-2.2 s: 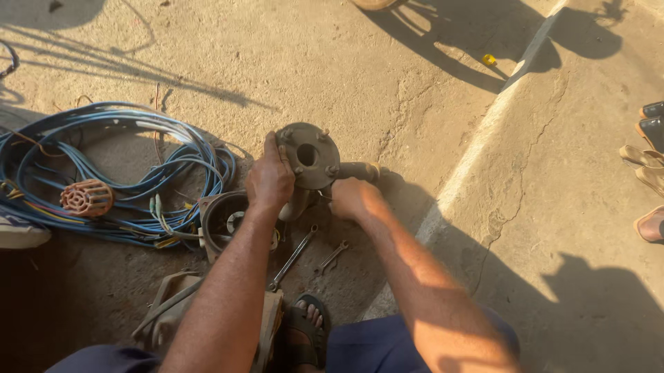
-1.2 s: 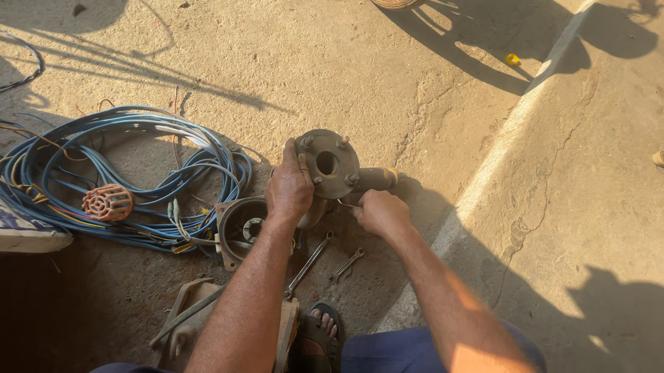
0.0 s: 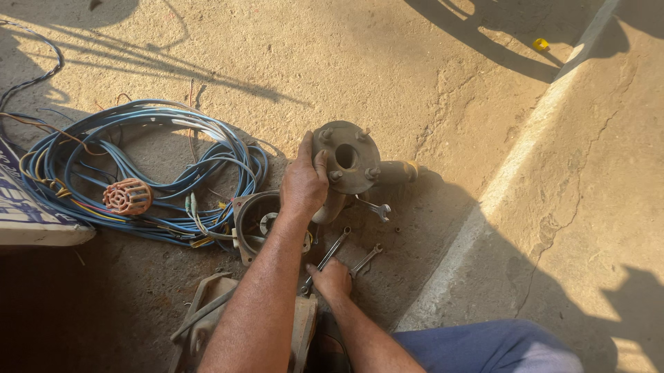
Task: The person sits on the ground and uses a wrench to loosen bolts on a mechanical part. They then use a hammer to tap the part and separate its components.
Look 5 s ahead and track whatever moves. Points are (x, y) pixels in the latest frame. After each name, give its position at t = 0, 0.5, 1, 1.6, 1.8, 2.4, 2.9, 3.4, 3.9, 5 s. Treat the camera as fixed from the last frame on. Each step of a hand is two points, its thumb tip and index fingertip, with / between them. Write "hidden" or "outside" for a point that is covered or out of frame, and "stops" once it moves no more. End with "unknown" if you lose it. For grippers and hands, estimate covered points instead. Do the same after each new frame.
open-ended steel wrench: (372, 206) (372, 206) (372, 206) (387, 196) (386, 198) (383, 200) (371, 206) (381, 213) (370, 223) (351, 236)
long steel ring spanner: (327, 259) (353, 251) (453, 261) (444, 219) (430, 205) (410, 187) (409, 201) (419, 217) (412, 238) (354, 291)
left hand: (324, 154)/(306, 133) (322, 151)/(305, 131) (331, 160)/(318, 136) (397, 224)/(381, 186) (392, 217)/(382, 189) (386, 217)/(381, 195) (380, 152)/(377, 131) (376, 146)/(369, 133) (383, 130)/(373, 142) (401, 136)/(375, 130)
right hand: (308, 267)/(324, 270) (347, 252)/(346, 253) (457, 274)/(462, 264) (445, 206)/(457, 201) (438, 193)/(445, 185) (425, 171)/(414, 163) (441, 188)/(449, 197) (442, 223)/(428, 213) (422, 250)/(416, 243) (346, 310)/(350, 306)

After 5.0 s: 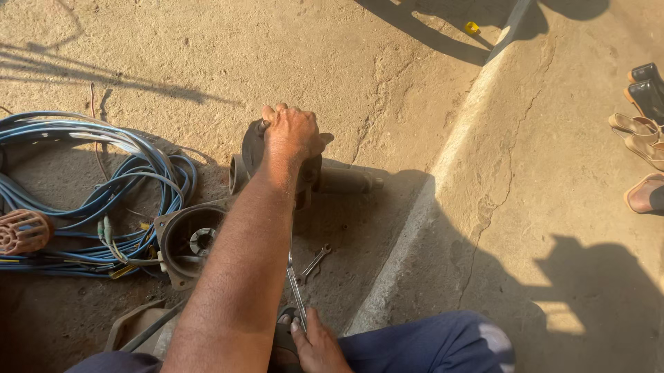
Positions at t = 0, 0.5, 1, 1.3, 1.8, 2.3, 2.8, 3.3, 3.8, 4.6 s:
cast iron pump housing: (290, 174) (294, 172) (293, 177) (294, 170) (288, 169) stops
open-ended steel wrench: (290, 243) (287, 223) (287, 223) (288, 221) (299, 218) (302, 215) (317, 218) (302, 195) (304, 200) (308, 209)
long steel ring spanner: (299, 300) (302, 273) (329, 271) (334, 265) stops
left hand: (331, 136)/(305, 131) (329, 159)/(319, 120) (309, 163)/(298, 114) (322, 162)/(302, 129) (323, 184)/(307, 145) (316, 180)/(302, 145) stops
right hand: (293, 321)/(298, 314) (300, 288)/(309, 287) (320, 273)/(332, 260) (271, 234)/(280, 222) (286, 226)/(288, 240) (301, 229)/(311, 246) (317, 228)/(331, 243) (310, 194)/(312, 193) (312, 189)/(319, 186) (313, 216)/(321, 216)

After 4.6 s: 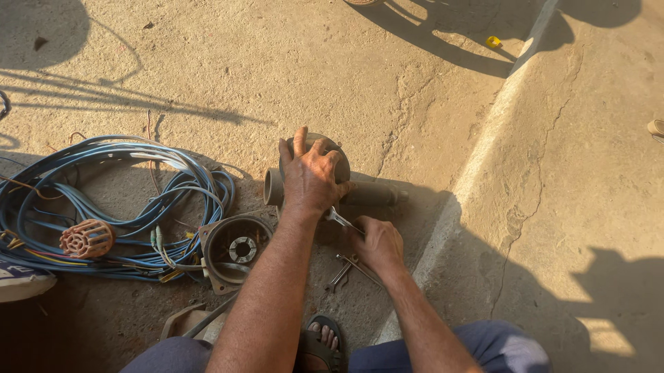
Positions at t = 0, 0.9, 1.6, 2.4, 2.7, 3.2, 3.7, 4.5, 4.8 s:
open-ended steel wrench: (345, 223) (325, 230) (339, 231) (322, 241) (343, 281) stops
right hand: (349, 228)/(356, 228) (317, 241)/(320, 244) (346, 239)/(348, 254) (321, 252)/(327, 248) (328, 234)/(335, 221) (323, 216)/(323, 209) (323, 213)/(324, 201) (323, 214)/(320, 212) (323, 209)/(321, 197)

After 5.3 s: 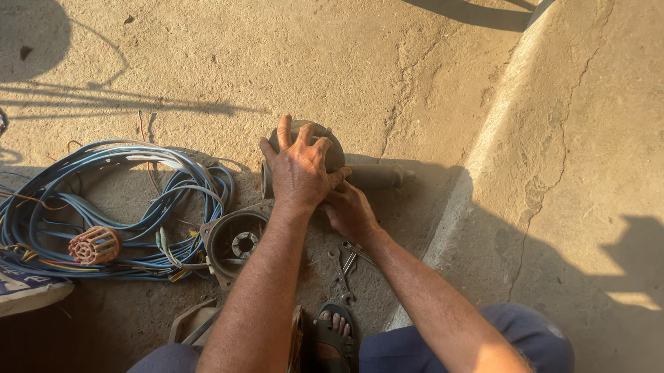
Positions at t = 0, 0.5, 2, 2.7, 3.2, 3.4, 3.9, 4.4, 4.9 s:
cast iron pump housing: (316, 172) (317, 175) (316, 174) (316, 175) (316, 173) (318, 173) (322, 174) (322, 175) (329, 176)
left hand: (347, 182)/(326, 152) (348, 182)/(326, 151) (348, 183)/(325, 152) (346, 181)/(324, 152) (349, 182)/(325, 151) (348, 181)/(325, 148) (351, 181)/(327, 149) (354, 182)/(330, 149) (314, 195)/(332, 146)
right hand: (322, 204)/(318, 199) (322, 206)/(320, 198) (328, 203)/(324, 191) (318, 207)/(318, 198) (327, 211)/(328, 200) (334, 227)/(338, 220) (324, 205)/(323, 195) (329, 205)/(331, 196) (332, 224)/(349, 206)

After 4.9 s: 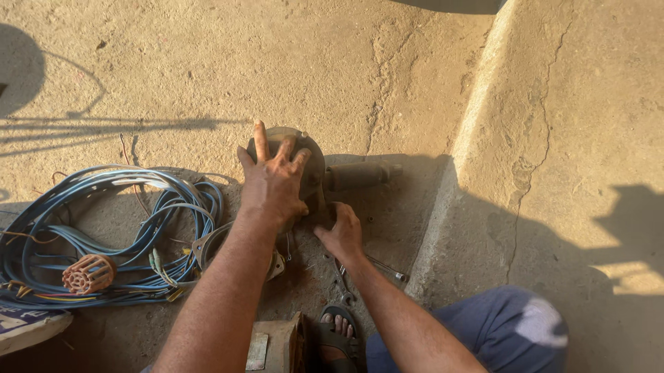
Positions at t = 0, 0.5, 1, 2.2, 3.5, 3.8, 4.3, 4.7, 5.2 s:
cast iron pump housing: (306, 178) (307, 181) (331, 208) (321, 160) (311, 195) stops
open-ended steel wrench: (341, 280) (341, 280) (341, 280) (341, 280) (324, 274) (330, 271) (345, 249) (341, 232) (333, 229)
left hand: (293, 199)/(306, 148) (302, 186)/(312, 163) (333, 200)/(339, 169) (293, 221)/(281, 186) (312, 229)/(292, 234) (310, 230)/(290, 233) (319, 229)/(279, 196) (322, 225)/(289, 197) (323, 226)/(289, 200)
right hand: (316, 226)/(332, 206) (316, 212)/(313, 201) (347, 235)/(337, 230) (326, 184)/(332, 189) (332, 289)/(333, 273) (337, 291)/(341, 274) (347, 258)/(352, 265) (353, 242)/(358, 245) (345, 245)/(352, 245)

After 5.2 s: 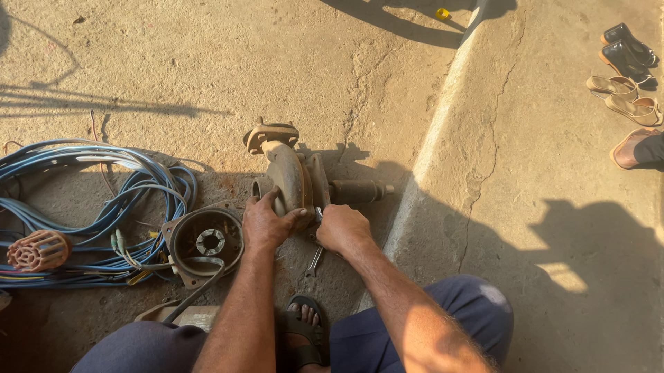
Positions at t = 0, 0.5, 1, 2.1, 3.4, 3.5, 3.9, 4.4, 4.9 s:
cast iron pump housing: (297, 184) (294, 185) (306, 186) (303, 187) (305, 186) (303, 184) (304, 188) (310, 190) (305, 185)
open-ended steel wrench: (321, 217) (337, 234) (341, 237) stops
long steel ring spanner: (343, 255) (343, 255) (345, 255) (356, 245) (375, 328) (354, 246) (352, 245) (414, 256) (400, 240)
left hand: (308, 216)/(276, 190) (314, 233)/(327, 204) (323, 231)/(332, 220) (315, 237)/(331, 214) (319, 227)/(333, 213) (318, 229)/(331, 214) (318, 229)/(330, 215) (334, 240)/(331, 186) (333, 233)/(341, 216)
right hand: (327, 236)/(333, 236) (351, 204)/(339, 220) (353, 265)/(353, 259) (364, 253)/(375, 261) (366, 286)/(380, 281) (360, 256)/(375, 255) (359, 241)/(373, 245) (437, 262)/(444, 257) (417, 240)/(425, 236)

